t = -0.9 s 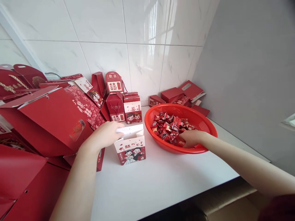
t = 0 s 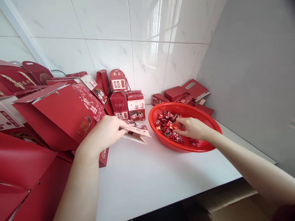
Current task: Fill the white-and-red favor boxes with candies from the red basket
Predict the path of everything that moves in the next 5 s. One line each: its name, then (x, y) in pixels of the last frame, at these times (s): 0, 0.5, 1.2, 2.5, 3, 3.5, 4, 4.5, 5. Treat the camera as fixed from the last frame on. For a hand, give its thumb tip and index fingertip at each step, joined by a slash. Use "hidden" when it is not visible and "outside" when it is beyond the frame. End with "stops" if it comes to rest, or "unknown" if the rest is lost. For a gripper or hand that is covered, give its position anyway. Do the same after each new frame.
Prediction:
white-and-red favor box with cartoon wedding couple: (135, 130) (132, 140) (134, 140) (139, 143) (139, 143) (140, 144) (137, 132) (134, 142) (132, 139)
orange-wrapped candy: (177, 126) (152, 106) (147, 110) (148, 112) (146, 113) (144, 116) (136, 113) (129, 121) hidden
left hand: (125, 129)/(130, 131) (123, 139)/(121, 144) (125, 142)/(119, 146) (135, 131)/(134, 133) (134, 130)/(141, 127) (136, 134)/(128, 134) (129, 123)/(127, 130) (126, 127)/(124, 133) (125, 126)/(128, 130)
right hand: (176, 129)/(183, 128) (149, 114)/(157, 114) (144, 118)/(147, 111) (146, 116)/(146, 114) (145, 117)/(144, 115) (143, 120)/(141, 119) (146, 114)/(139, 114) (138, 118)/(134, 120) (137, 126)/(136, 129)

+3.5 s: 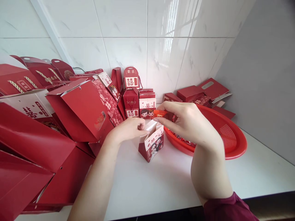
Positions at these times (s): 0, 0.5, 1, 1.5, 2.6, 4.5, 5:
white-and-red favor box with cartoon wedding couple: (152, 142) (150, 130) (146, 139) (145, 136) (140, 131) (143, 136) (147, 143)
orange-wrapped candy: (160, 114) (152, 110) (144, 118) hidden hidden hidden hidden
left hand: (148, 131)/(141, 130) (142, 120)/(139, 126) (139, 123)/(136, 129) (138, 122)/(140, 127) (137, 130)/(137, 127) (146, 126)/(139, 127) (148, 131)/(143, 129)
right hand: (159, 118)/(157, 116) (162, 111)/(154, 111) (154, 115)/(149, 117) (151, 123)/(149, 127) (152, 134)/(138, 132) (176, 124)/(168, 121) (212, 136)/(199, 131)

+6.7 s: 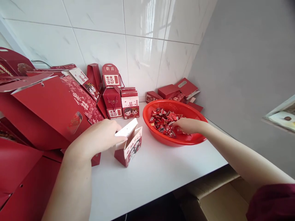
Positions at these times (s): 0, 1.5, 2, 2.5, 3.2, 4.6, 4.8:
white-and-red favor box with cartoon wedding couple: (129, 145) (124, 138) (125, 138) (124, 140) stops
red-wrapped candy: hidden (131, 114) (125, 114) (124, 123) (122, 126) hidden hidden
left hand: (123, 138)/(115, 143) (122, 125)/(125, 124) (121, 125)/(119, 131) (120, 126)/(119, 131) (120, 126)/(122, 131) (119, 130)/(122, 131) (119, 130)/(123, 130)

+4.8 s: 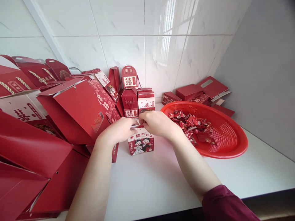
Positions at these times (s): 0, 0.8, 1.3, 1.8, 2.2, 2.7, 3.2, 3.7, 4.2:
white-and-red favor box with cartoon wedding couple: (141, 142) (140, 140) (139, 140) (139, 141) (140, 144) (139, 135) (139, 127) (142, 116) (145, 112)
left hand: (136, 130)/(139, 130) (135, 128)/(139, 123) (134, 129)/(135, 133) (143, 137)/(139, 137) (137, 132)/(129, 136) (136, 121)/(135, 126) (136, 115)/(139, 111) (140, 121)/(134, 111) unknown
right hand: (148, 122)/(144, 125) (145, 122)/(140, 119) (148, 122)/(145, 127) (147, 127)/(146, 128) (149, 126)/(147, 128) (146, 121)/(144, 121) (140, 117)/(142, 111) (141, 120)/(139, 111) (145, 121)/(151, 110)

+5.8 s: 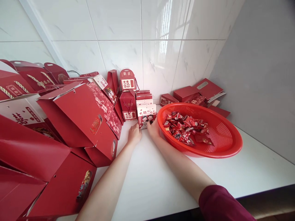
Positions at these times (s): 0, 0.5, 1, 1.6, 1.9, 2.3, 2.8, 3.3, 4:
white-and-red favor box with cartoon wedding couple: (147, 117) (147, 116) (140, 117) (145, 117) stops

